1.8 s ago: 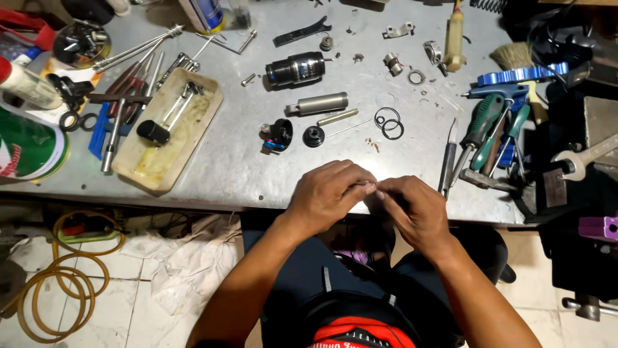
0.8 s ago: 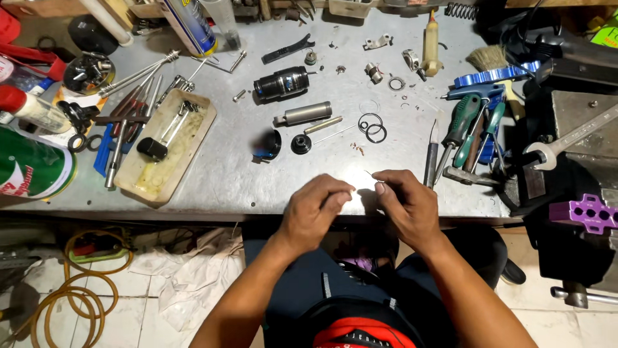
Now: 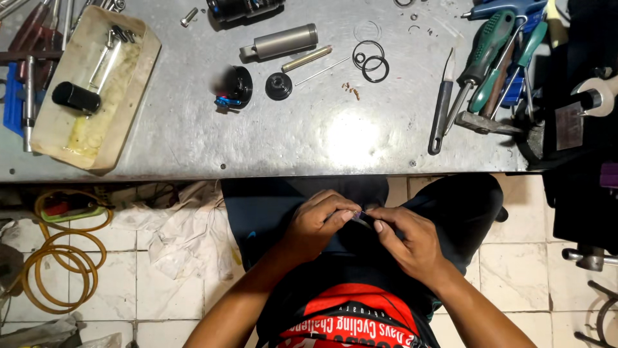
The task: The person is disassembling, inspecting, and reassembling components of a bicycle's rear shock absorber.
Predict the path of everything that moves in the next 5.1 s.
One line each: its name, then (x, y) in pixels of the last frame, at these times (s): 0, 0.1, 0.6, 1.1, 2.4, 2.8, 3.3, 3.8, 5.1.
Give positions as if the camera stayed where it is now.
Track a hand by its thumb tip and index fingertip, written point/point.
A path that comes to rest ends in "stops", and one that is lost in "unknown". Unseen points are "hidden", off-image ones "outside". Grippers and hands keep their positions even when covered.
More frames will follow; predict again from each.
thin silver metal tube: (355, 214) (355, 213) (355, 213) (355, 214) (354, 214) (353, 213) (355, 219) (354, 219) (353, 226)
thin wire with looped end: (364, 214) (363, 213) (362, 213) (361, 213) hidden hidden hidden hidden (364, 228)
left hand: (350, 207)/(357, 206) (351, 207)/(358, 206) (352, 209)/(360, 207) (350, 209)/(357, 207) (348, 215)/(355, 215) (346, 215)/(356, 217) (350, 218)/(362, 220) (348, 218)/(357, 223) (352, 225)/(354, 224)
right hand: (375, 221)/(366, 210) (376, 221)/(366, 210) (372, 219)/(363, 213) (372, 219)/(366, 213) (372, 219)/(365, 214) (377, 222)/(362, 212) (376, 225)/(362, 215) (375, 227)/(362, 217) (376, 232)/(367, 234)

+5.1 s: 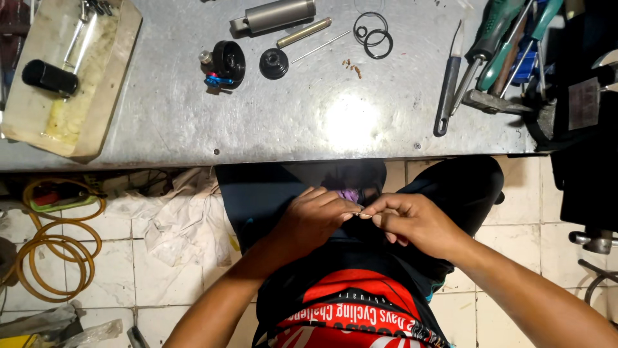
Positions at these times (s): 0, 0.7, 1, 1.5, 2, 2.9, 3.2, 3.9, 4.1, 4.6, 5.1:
left hand: (353, 212)/(355, 212) (353, 212)/(361, 209) (352, 212)/(361, 209) (353, 212)/(362, 212) (350, 213)/(353, 217) (346, 215)/(344, 219) (344, 216)/(346, 221) (345, 219)/(346, 221) (347, 220)/(350, 221) (348, 219)/(354, 216) (350, 219)/(354, 216)
right hand: (377, 219)/(368, 221) (375, 216)/(365, 209) (373, 218)/(364, 211) (379, 223)/(367, 209) (372, 221)/(371, 218) (369, 222)/(368, 227) (367, 224)/(371, 229) (363, 227)/(367, 229) (373, 229)/(364, 233) (369, 226)/(358, 220) (366, 225)/(361, 223)

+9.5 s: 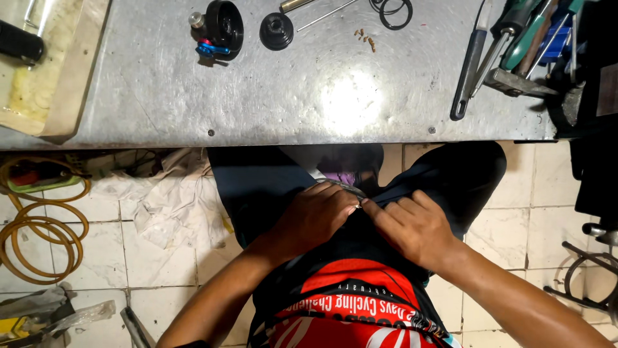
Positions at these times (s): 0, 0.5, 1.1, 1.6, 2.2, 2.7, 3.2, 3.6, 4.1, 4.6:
right hand: (374, 219)/(365, 208) (373, 216)/(365, 220) (376, 218)/(363, 215) (372, 217)/(360, 209) (371, 218)/(368, 219) (373, 221)/(360, 221) (373, 221)/(361, 216) stops

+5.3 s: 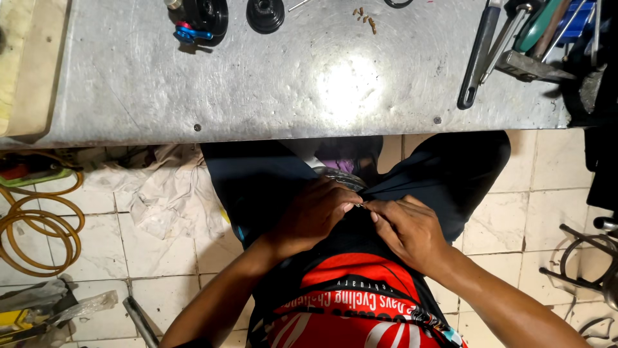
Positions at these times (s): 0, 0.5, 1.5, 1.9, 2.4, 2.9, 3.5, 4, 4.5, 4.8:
thin silver metal tube: (357, 205) (357, 205) (356, 203) (356, 206) (356, 208) hidden hidden (371, 190) stops
thin wire with looped end: (363, 205) (363, 205) (361, 207) (361, 208) (361, 209) (375, 197) (376, 193) stops
left hand: (351, 204)/(361, 203) (349, 203)/(360, 203) (350, 201)/(359, 199) (350, 204)/(357, 204) (348, 203)/(358, 203) (359, 226)/(368, 221) (399, 275)/(414, 276) (366, 189)/(370, 184) stops
right hand: (374, 214)/(366, 208) (372, 213)/(366, 209) (373, 215)/(370, 211) (373, 215)/(365, 217) (374, 216)/(362, 216) (386, 206)/(375, 206) (390, 204)/(380, 205) (380, 192)/(382, 188) (378, 196)/(380, 191) (378, 198)/(378, 193)

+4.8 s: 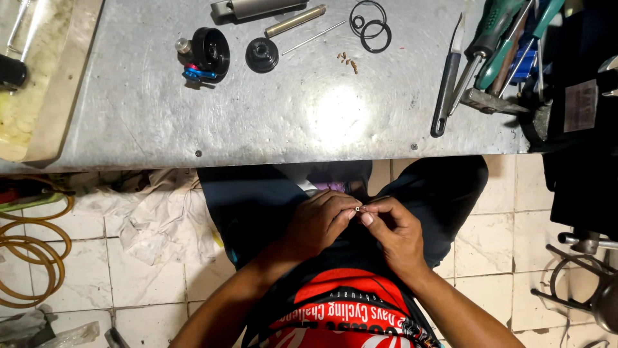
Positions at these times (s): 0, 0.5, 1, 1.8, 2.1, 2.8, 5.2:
thin silver metal tube: (356, 209) (356, 211) (358, 212) (356, 210) (353, 211) hidden (312, 76)
thin wire with looped end: (362, 210) (362, 211) (362, 212) hidden hidden hidden (385, 94)
left hand: (353, 211)/(358, 206) (350, 211)/(357, 209) (351, 213)/(359, 211) (350, 212)/(358, 208) (346, 211)/(356, 207) (350, 224)/(359, 218) (394, 266)/(387, 253)
right hand: (366, 217)/(366, 212) (367, 216)/(364, 209) (367, 217)/(365, 214) (376, 217)/(361, 204) (373, 213)/(363, 206) (374, 216)/(377, 215) (367, 264)/(379, 261)

